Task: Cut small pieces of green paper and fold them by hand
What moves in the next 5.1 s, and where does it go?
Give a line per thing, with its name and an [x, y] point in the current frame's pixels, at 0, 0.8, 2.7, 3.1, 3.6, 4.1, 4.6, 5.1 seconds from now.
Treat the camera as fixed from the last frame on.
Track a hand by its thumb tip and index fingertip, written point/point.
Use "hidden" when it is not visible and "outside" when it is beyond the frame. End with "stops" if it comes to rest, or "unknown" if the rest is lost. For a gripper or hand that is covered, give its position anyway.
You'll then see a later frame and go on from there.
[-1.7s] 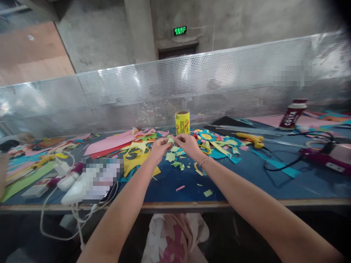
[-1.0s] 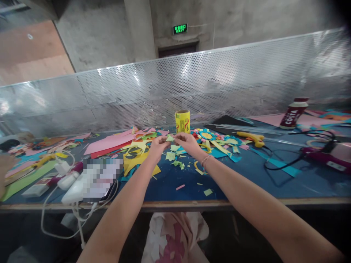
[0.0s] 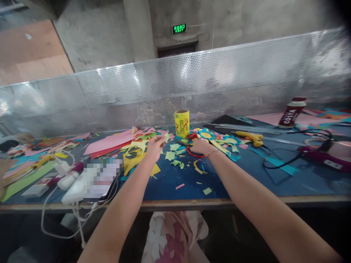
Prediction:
red and yellow scissors: [191, 149] [179, 134] [180, 135] hidden hidden hidden hidden hidden
left hand: [167, 137]/[164, 138] [163, 135]/[161, 136] [163, 135]/[160, 135] [164, 137]/[163, 136] [173, 142]/[172, 139] [173, 143]/[171, 139] [172, 141]/[170, 138] [173, 140]/[171, 139]
right hand: [192, 148]/[194, 145] [177, 138]/[183, 136] [179, 138]/[185, 137] unknown

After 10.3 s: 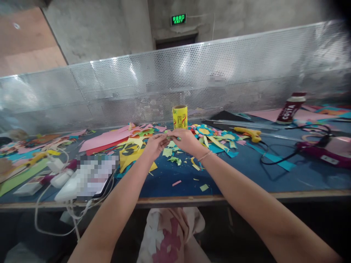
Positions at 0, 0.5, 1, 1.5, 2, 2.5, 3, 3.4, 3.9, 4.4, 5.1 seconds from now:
small folded green paper piece: [168, 134] [168, 135] [169, 137] [170, 136] [169, 136] [168, 133] [167, 132] [167, 134] [167, 135] [167, 141] [157, 147]
left hand: [167, 135]/[166, 135] [169, 136]/[166, 136] [169, 136]/[167, 136] [170, 137]/[168, 136] [170, 137]/[167, 136] [172, 138]/[166, 134] [169, 137]/[165, 135] [169, 136]/[166, 135] [169, 137]/[164, 135] [170, 140]/[165, 139] [157, 149]/[157, 145]
right hand: [173, 137]/[166, 137] [171, 136]/[169, 136] [171, 136]/[170, 136] [168, 134]/[169, 136] [169, 135]/[170, 138] [169, 134]/[172, 137] [168, 134]/[167, 136] [167, 135]/[168, 136] [168, 134]/[168, 137] [168, 143]/[169, 143] [175, 153]/[174, 151]

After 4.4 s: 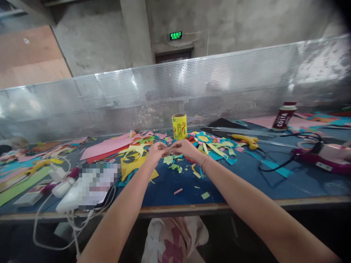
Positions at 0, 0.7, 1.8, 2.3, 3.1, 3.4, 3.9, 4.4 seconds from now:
small folded green paper piece: [168, 148] [158, 154] hidden hidden hidden hidden hidden hidden
red and yellow scissors: [196, 151] [196, 151] hidden [185, 155] [175, 145] [170, 148] stops
light green paper square: [168, 159] [168, 159] [168, 143] [165, 144] [153, 137] stops
left hand: [171, 147]/[166, 147] [158, 156]/[158, 152] [169, 147]/[166, 148] [164, 146]/[163, 145] [149, 138]/[147, 137] [150, 136]/[146, 136] stops
right hand: [169, 151]/[170, 151] [176, 160]/[174, 159] [170, 147]/[170, 145] [178, 149]/[176, 147] [171, 145]/[178, 145] [165, 148]/[173, 149] [164, 149]/[170, 150] [164, 149]/[170, 151]

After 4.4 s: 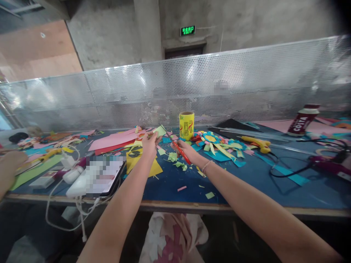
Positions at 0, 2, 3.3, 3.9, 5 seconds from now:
red and yellow scissors: [176, 145] [195, 151] hidden hidden hidden
light green paper square: [160, 131] [169, 136] [176, 140] [175, 139] [174, 138]
left hand: [158, 131]/[153, 133] [168, 138]/[164, 137] [177, 144]/[174, 143] [174, 143]/[173, 142] [172, 140]/[170, 137]
right hand: [170, 146]/[175, 149] [192, 143]/[192, 141] [178, 143]/[178, 137] [179, 141]/[172, 138] [177, 141]/[176, 138]

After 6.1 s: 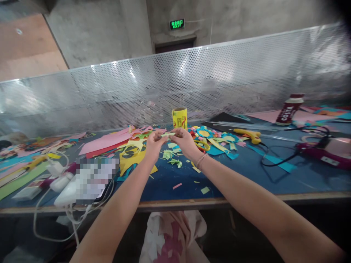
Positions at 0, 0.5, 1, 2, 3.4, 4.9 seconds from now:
left hand: [168, 136]/[163, 133] [166, 135]/[162, 134] [166, 135]/[162, 134] [164, 135]/[161, 134] [169, 136]/[166, 135] [169, 137]/[167, 140]

